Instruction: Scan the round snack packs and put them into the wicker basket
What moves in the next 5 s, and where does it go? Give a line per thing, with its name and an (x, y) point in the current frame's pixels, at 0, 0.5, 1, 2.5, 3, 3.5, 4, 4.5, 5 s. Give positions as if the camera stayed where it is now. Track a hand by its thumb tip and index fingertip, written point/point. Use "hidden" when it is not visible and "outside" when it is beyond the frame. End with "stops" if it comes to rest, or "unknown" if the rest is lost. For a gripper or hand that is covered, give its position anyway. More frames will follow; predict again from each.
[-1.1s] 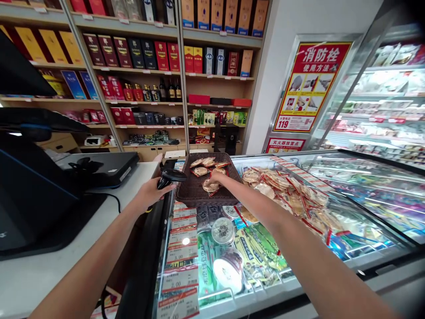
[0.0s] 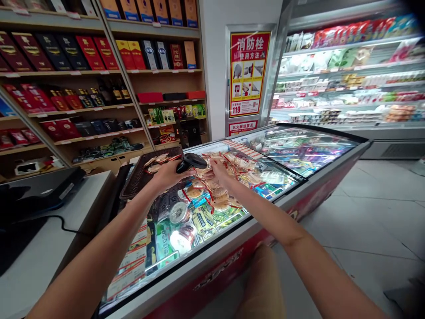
black barcode scanner: (191, 161) (188, 162) (146, 167) (135, 169) (172, 164) (160, 165) (126, 176) (124, 177) (161, 161)
round snack pack: (207, 173) (221, 168) hidden hidden hidden hidden hidden hidden hidden
round snack pack: hidden hidden hidden (158, 172) (188, 167) (216, 163) hidden hidden hidden
left hand: (197, 172)/(191, 166) (194, 171)/(186, 168) (152, 174)/(146, 175) (143, 176)/(137, 179) (177, 174)/(170, 170) (166, 173)/(158, 175) (130, 182)/(127, 186) (128, 182)/(125, 186) (166, 170)/(158, 171)
right hand: (211, 158)/(208, 160) (226, 164)/(226, 163) (203, 163)/(203, 158) (169, 172)/(168, 166) (200, 156)/(199, 157) (224, 160)/(225, 161) (169, 165)/(172, 161) unknown

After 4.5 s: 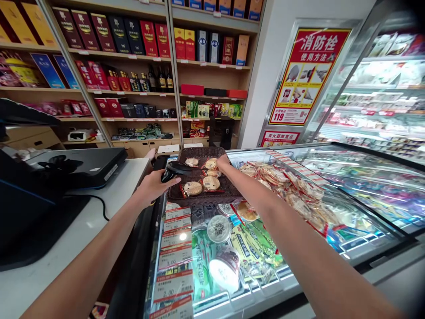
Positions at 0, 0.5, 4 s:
black barcode scanner: (177, 170) (234, 163) (229, 170)
round snack pack: (213, 173) hidden (241, 166)
left hand: (182, 178)/(174, 180) (242, 178)/(223, 175) (239, 187)/(218, 182)

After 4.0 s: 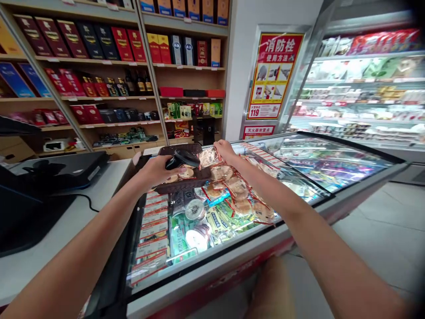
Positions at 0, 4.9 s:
black barcode scanner: (183, 159) (150, 166)
round snack pack: (186, 174) (192, 164)
left hand: (188, 169)/(179, 169) (156, 176)/(147, 177)
right hand: (214, 142)/(212, 144) (198, 163)/(200, 158)

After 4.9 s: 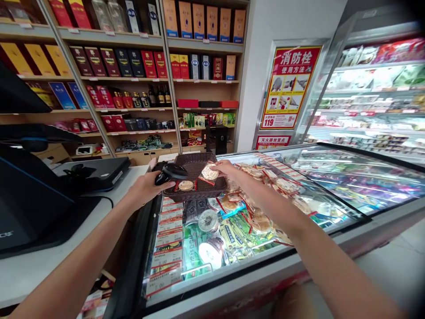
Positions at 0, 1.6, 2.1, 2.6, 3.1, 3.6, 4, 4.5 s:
black barcode scanner: (171, 173) (235, 175) (197, 172) (146, 180) (158, 178) (251, 178) (281, 180) (279, 189)
round snack pack: (210, 173) (286, 206) hidden hidden hidden hidden hidden hidden
round snack pack: (186, 186) (186, 186) (186, 186) (191, 178) (196, 170) (259, 192) (288, 185) (282, 184)
left hand: (177, 184)/(167, 184) (226, 181)/(211, 184) (199, 180)/(189, 183) (155, 189)/(148, 194) (167, 186)/(158, 190) (240, 188)/(223, 184) (259, 189)/(240, 181) (255, 199)/(238, 189)
right hand: (216, 172)/(218, 167) (288, 203)/(295, 201) (271, 198)/(279, 194) unknown

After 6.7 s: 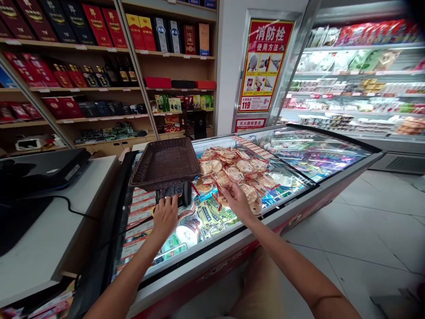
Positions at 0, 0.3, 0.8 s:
left hand: (187, 208)/(177, 197) (193, 181)/(172, 147) (224, 183)/(211, 146)
right hand: (222, 189)/(223, 188) (226, 174)/(233, 149) (230, 172)/(236, 145)

